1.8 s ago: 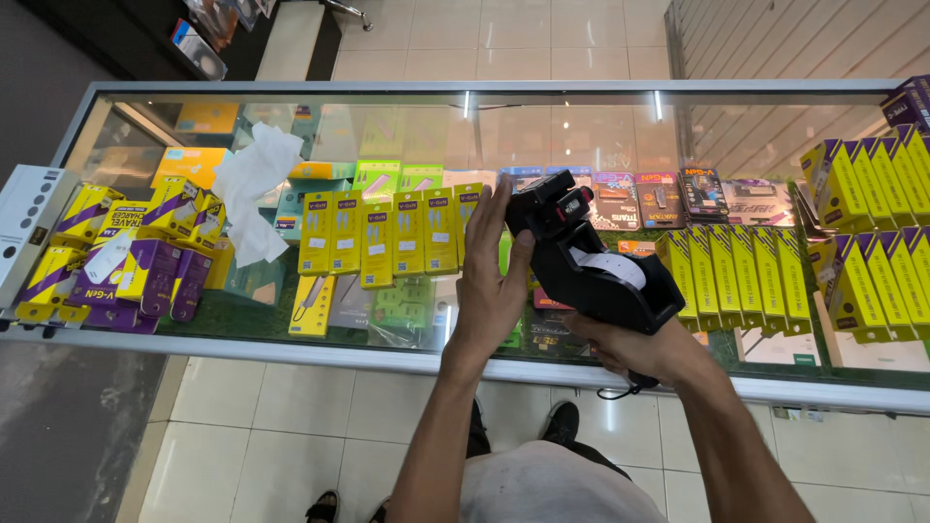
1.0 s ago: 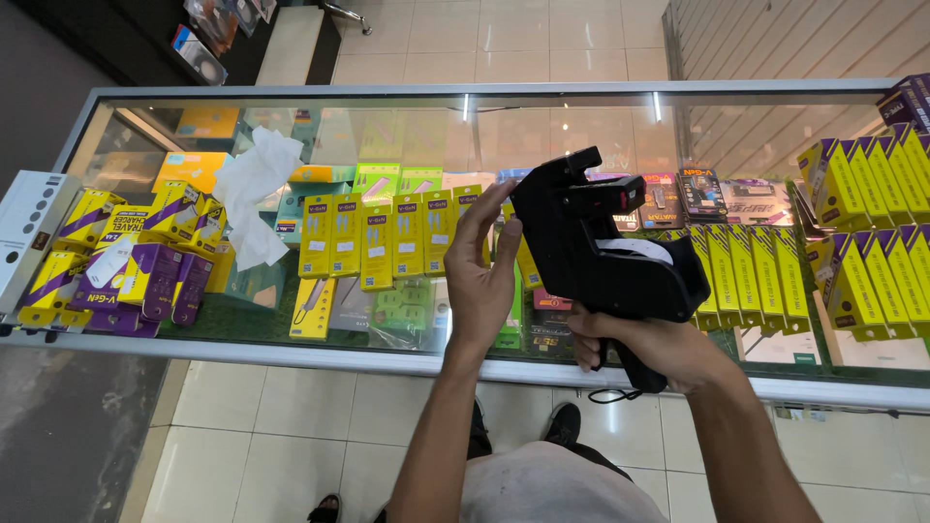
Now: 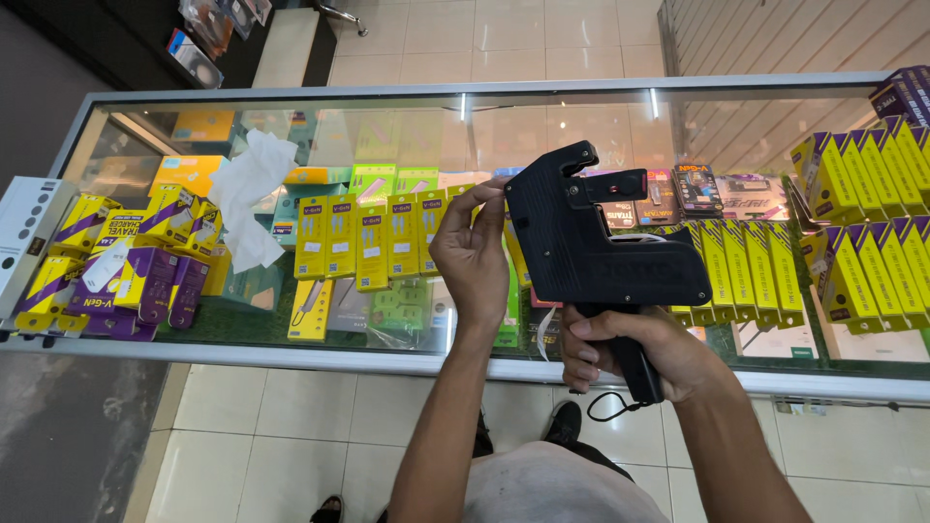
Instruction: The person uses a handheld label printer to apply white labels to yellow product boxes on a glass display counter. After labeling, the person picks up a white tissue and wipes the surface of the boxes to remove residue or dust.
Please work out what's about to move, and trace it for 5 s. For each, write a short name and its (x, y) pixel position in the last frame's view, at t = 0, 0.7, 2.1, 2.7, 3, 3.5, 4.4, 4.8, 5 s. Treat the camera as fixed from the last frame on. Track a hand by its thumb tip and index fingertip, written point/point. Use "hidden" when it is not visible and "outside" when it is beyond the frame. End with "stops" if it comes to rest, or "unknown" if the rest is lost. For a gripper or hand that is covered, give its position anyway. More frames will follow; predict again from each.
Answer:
black handheld label gun: (596, 247) (681, 203) (643, 220) (640, 218) (634, 219) (629, 216) (638, 194) (634, 193) (627, 190)
yellow cable box: (517, 259) (517, 259) (517, 259) (517, 259) (517, 259) (518, 226) (551, 235) (541, 223) (523, 212)
left hand: (494, 198)/(500, 192) (568, 273)/(545, 192) (530, 251)/(523, 241) (527, 239)/(526, 232) (527, 241)/(523, 235) (555, 253)/(530, 243) (567, 285)/(522, 229) (574, 287)/(528, 229) (551, 263)/(525, 226)
right hand: (561, 334)/(546, 332) (585, 266)/(610, 273) (561, 271)/(570, 240) (564, 266)/(574, 235) (561, 264)/(570, 233) (555, 258)/(564, 227) (561, 256)/(571, 244) (562, 248)/(567, 231) (566, 253)/(566, 232)

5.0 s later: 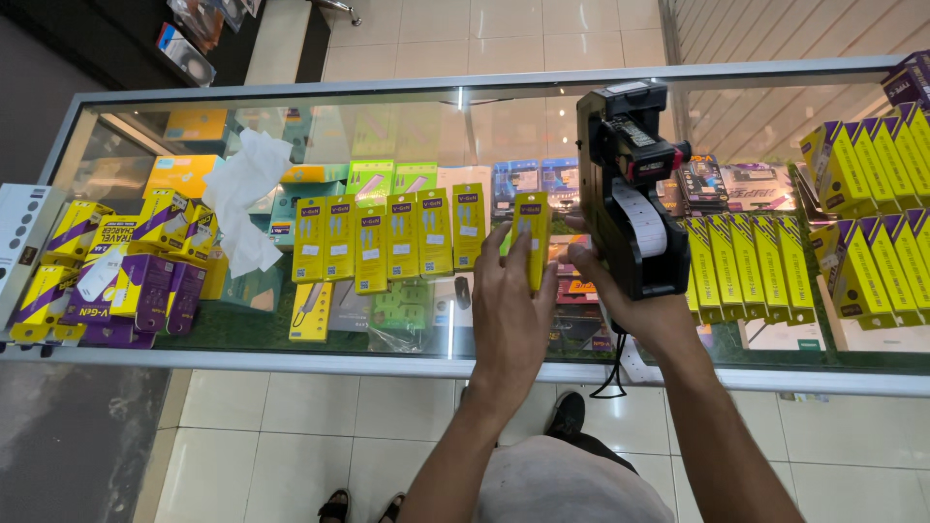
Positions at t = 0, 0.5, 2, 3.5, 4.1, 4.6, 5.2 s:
black handheld label gun: (632, 189) (593, 210) (517, 194) (796, 140) (787, 194) (657, 157) (615, 137)
yellow cable box: (530, 238) (513, 219) (466, 180) stops
row of yellow cable boxes: (371, 241) (371, 241) (354, 240) (342, 202) stops
stack of yellow boxes: (747, 267) (747, 267) (747, 267) (747, 267) (726, 276) (627, 272) (551, 277)
left hand: (555, 266)/(527, 227) (528, 244)/(501, 227) (379, 303)/(315, 236) (600, 281)/(617, 201) (673, 305)/(745, 205) (594, 335)/(630, 204) (530, 341)/(558, 211)
right hand: (570, 254)/(569, 232) (554, 267)/(571, 262) (506, 267)/(520, 264) (769, 223)/(789, 209) (765, 274)/(778, 261) (649, 229)/(646, 218) (615, 213)/(627, 217)

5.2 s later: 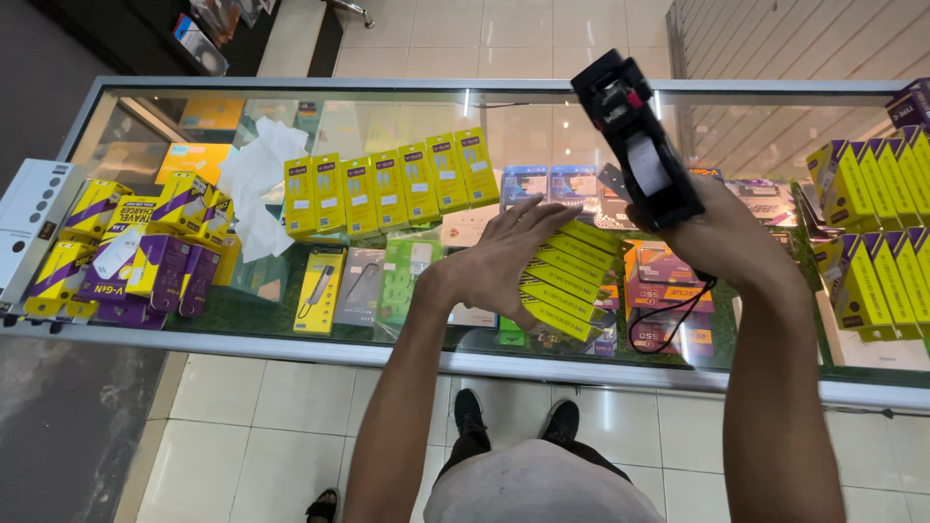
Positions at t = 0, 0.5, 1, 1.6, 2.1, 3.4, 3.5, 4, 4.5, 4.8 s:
black handheld label gun: (638, 141) (709, 176) (659, 172) (658, 172) (662, 167) (655, 164) (656, 163) (649, 158) (648, 163) (650, 166)
yellow cable box: (477, 167) (477, 167) (477, 167) (477, 167) (506, 166) (513, 200) (512, 199) (502, 194) (506, 199) (489, 175)
yellow cable box: (448, 173) (448, 173) (448, 173) (448, 173) hidden (482, 202) (484, 203) (467, 212) (455, 183) (449, 168)
stack of yellow boxes: (570, 273) (595, 225) (593, 229) (591, 220) stops
left hand: (543, 337)/(576, 212) (648, 246)/(524, 178) (621, 281)/(516, 202) (529, 268)/(515, 172) (516, 219)/(507, 148) (513, 256)/(512, 166) (517, 250)/(514, 166) (473, 263)/(492, 169) (527, 259)/(512, 158) (503, 218)/(504, 159)
right hand: (634, 215)/(645, 220) (679, 251)/(682, 254) (644, 247)/(644, 233) (667, 241)/(664, 234) (675, 231)/(658, 226) (669, 229)/(661, 224) (665, 226)/(654, 221) (659, 214)/(658, 221) (659, 224)/(654, 225) (661, 226)/(654, 232)

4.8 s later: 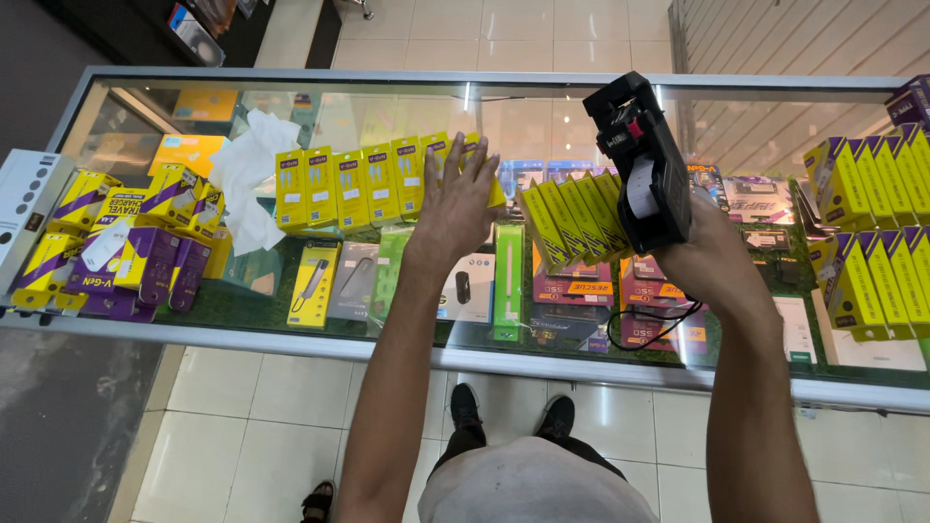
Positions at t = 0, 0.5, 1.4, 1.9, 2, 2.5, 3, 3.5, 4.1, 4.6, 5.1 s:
black handheld label gun: (642, 163) (651, 169) (590, 235) (570, 248) (569, 249) (577, 254) (584, 242) (594, 243) (692, 196) (660, 184) (669, 172)
yellow cable box: (481, 170) (466, 159) stops
yellow cable box: hidden (548, 229) (483, 262) stops
left hand: (496, 214)/(497, 154) (586, 281)/(525, 174) (511, 225)/(489, 167) (510, 219)/(501, 167) (509, 220)/(498, 167) (513, 229)/(497, 176) (484, 220)/(492, 189) (496, 213)/(497, 208) (540, 279)/(536, 207) (540, 276)/(535, 196) (521, 242)/(529, 212)
right hand: (652, 224)/(646, 230) (660, 227)/(653, 230) (546, 309)/(561, 317) (534, 311)/(538, 339) (542, 314)/(558, 349) (561, 318)/(598, 356) (567, 305)/(562, 319) (602, 304)/(590, 332) (580, 268)/(604, 290) (551, 263)/(574, 270) (561, 234)/(571, 242)

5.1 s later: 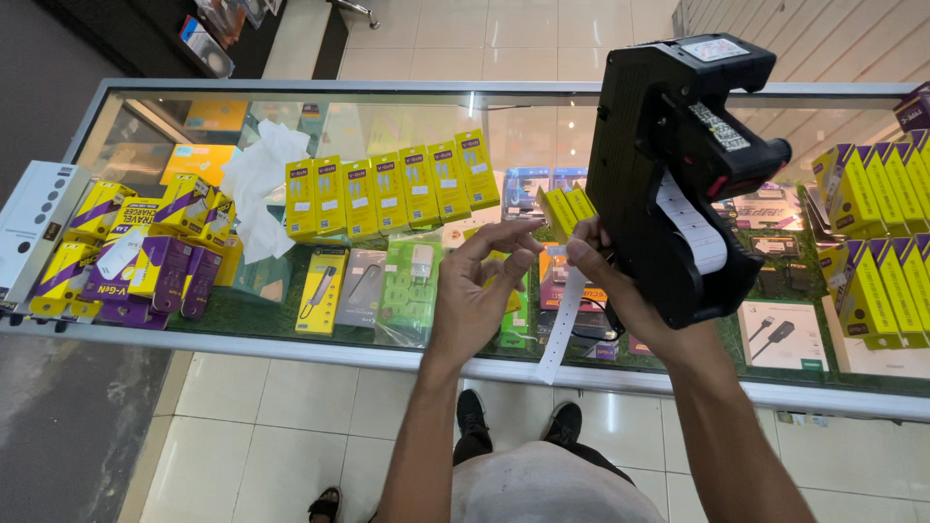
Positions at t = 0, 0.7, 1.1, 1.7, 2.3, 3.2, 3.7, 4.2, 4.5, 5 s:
black handheld label gun: (676, 182) (539, 209) (503, 209) (477, 220) (508, 209) (761, 167) (695, 176) (652, 196) (594, 228) (568, 261)
stack of yellow boxes: (571, 211) (571, 211) (571, 211) (571, 211) (571, 211) (571, 211) (623, 212) (632, 214) stops
yellow cable box: (498, 276) (498, 276) (498, 276) (493, 296) (480, 268) (387, 272) stops
yellow cable box: hidden hidden hidden (558, 228) (558, 228) (558, 228) (571, 227) (517, 258) (505, 261) (512, 270)
left hand: (529, 251)/(537, 221) (490, 269)/(493, 261) (488, 270)/(482, 256) (470, 279)/(475, 263) (506, 284)/(458, 242) (504, 266)/(443, 213) (610, 276)/(549, 161) (524, 307)/(493, 185) (518, 285)/(493, 204) (498, 227)/(481, 172)
right hand: (569, 242)/(578, 250) (506, 263)/(513, 266) (527, 275)/(524, 252) (514, 282)/(516, 251) (540, 283)/(535, 246) (684, 228)/(714, 223) (638, 229)/(634, 214) (599, 262)/(599, 282) (551, 297)/(555, 323) (546, 314)/(576, 357)

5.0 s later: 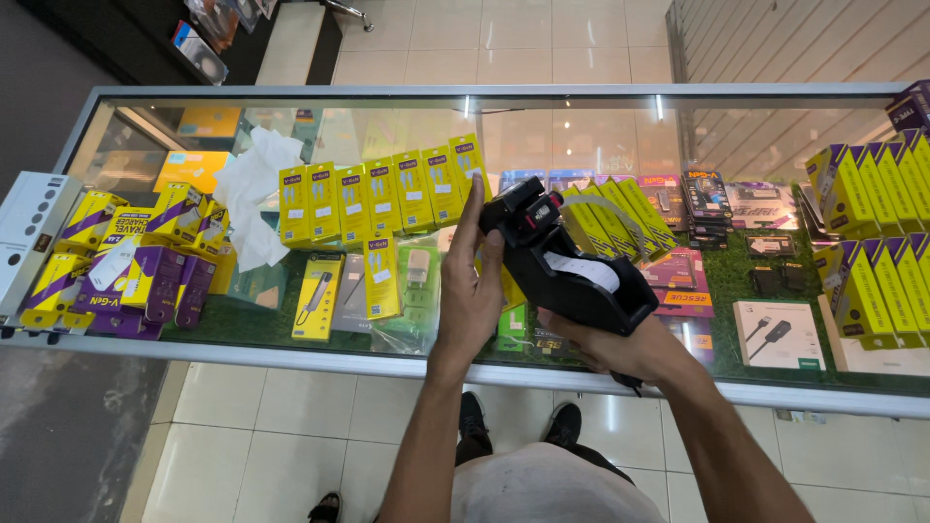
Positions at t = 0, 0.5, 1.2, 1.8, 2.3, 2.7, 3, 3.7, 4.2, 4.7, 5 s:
black handheld label gun: (564, 264) (568, 264) (584, 251) (586, 251) (651, 199) (681, 192) (653, 200) (560, 202) (505, 198) (495, 203) (485, 210)
yellow cable box: (507, 285) (507, 285) (507, 285) (507, 285) (507, 285) (507, 285) (507, 285) (507, 285) (507, 285) (507, 285) (488, 284)
left hand: (492, 232)/(475, 177) (492, 233)/(477, 180) (487, 230)/(481, 204) (469, 218)/(472, 210) (557, 299)/(530, 215) (531, 263)/(532, 240) (545, 276)/(540, 261) (478, 270)/(478, 272) stops
right hand: (542, 319)/(572, 362) (545, 323)/(573, 360) (565, 334)/(546, 326) (569, 337)/(542, 317) (564, 283)/(588, 289) (563, 268)/(592, 270) (560, 252)/(546, 256) (523, 273)/(523, 248) (506, 270)/(524, 245) (529, 268)/(525, 249) (520, 266)/(520, 251)

